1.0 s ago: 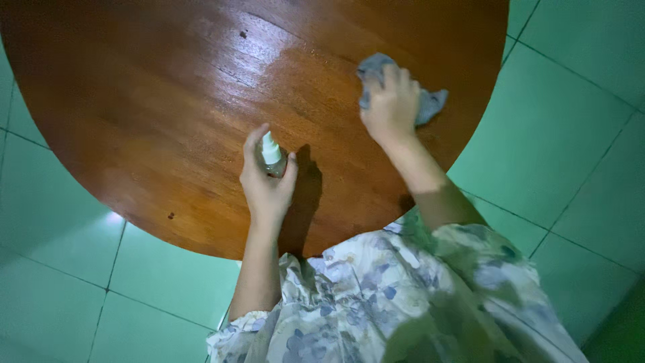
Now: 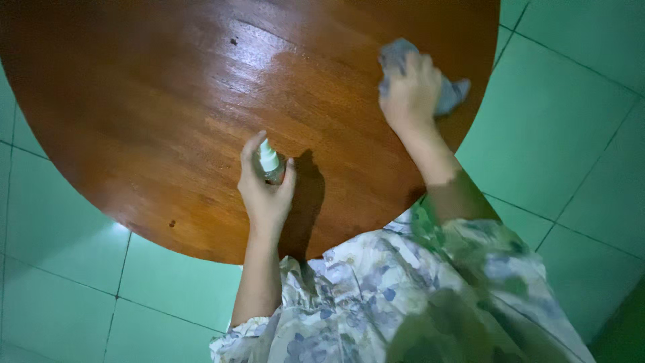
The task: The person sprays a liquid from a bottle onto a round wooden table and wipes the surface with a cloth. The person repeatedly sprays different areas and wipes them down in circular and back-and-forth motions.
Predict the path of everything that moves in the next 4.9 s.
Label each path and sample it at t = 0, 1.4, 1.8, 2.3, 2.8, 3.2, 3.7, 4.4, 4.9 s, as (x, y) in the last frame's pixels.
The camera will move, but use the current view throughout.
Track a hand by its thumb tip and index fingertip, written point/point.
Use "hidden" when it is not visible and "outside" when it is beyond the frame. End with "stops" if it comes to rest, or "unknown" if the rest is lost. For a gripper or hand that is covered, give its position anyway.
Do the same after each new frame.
small clear spray bottle with white nozzle: (270, 163) (289, 165) (290, 167) (273, 101) (260, 119) (219, 147) (215, 148) (213, 150) (206, 151)
gray-blue cloth: (419, 79) (388, 125) (367, 74) (399, 81) (343, 28) (356, 26) (318, 26) (279, 59) (268, 46)
left hand: (289, 161)/(263, 135) (306, 162)/(282, 135) (307, 165)/(284, 139) (286, 114)/(262, 68) (280, 117)/(245, 85) (238, 142)/(201, 117) (235, 144)/(199, 120) (233, 146)/(195, 122) (226, 146)/(185, 122)
right hand: (386, 92)/(390, 70) (364, 142)/(361, 117) (341, 91)/(340, 66) (369, 86)/(369, 69) (317, 54)/(320, 29) (322, 42)/(322, 21) (287, 42)/(281, 20) (266, 94)/(248, 65) (253, 76)/(236, 51)

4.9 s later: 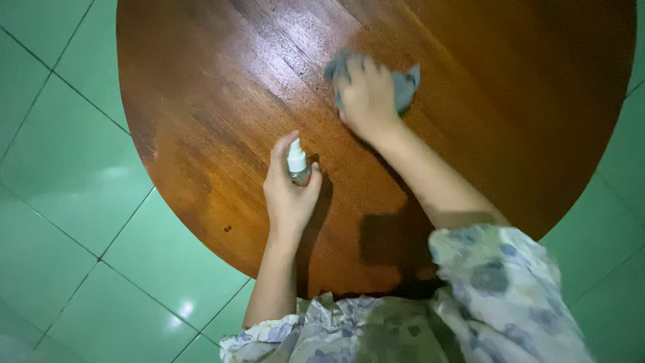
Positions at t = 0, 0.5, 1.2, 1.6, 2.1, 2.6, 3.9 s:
small clear spray bottle with white nozzle: (297, 163) (293, 164) (282, 162) (280, 160) (279, 161) (280, 162) (290, 170)
gray-blue cloth: (370, 85) (360, 66) (366, 107) (335, 99) (342, 122) (358, 135) (371, 18)
left hand: (314, 163)/(292, 133) (309, 164)/(288, 134) (298, 161)/(275, 133) (297, 159)/(272, 129) (296, 159)/(271, 131) (297, 162)/(272, 134) (305, 168)/(283, 140)
right hand: (345, 105)/(341, 80) (333, 95)/(333, 73) (345, 130)/(337, 106) (320, 126)/(311, 105) (323, 146)/(314, 127) (339, 156)/(331, 135) (339, 34)/(336, 19)

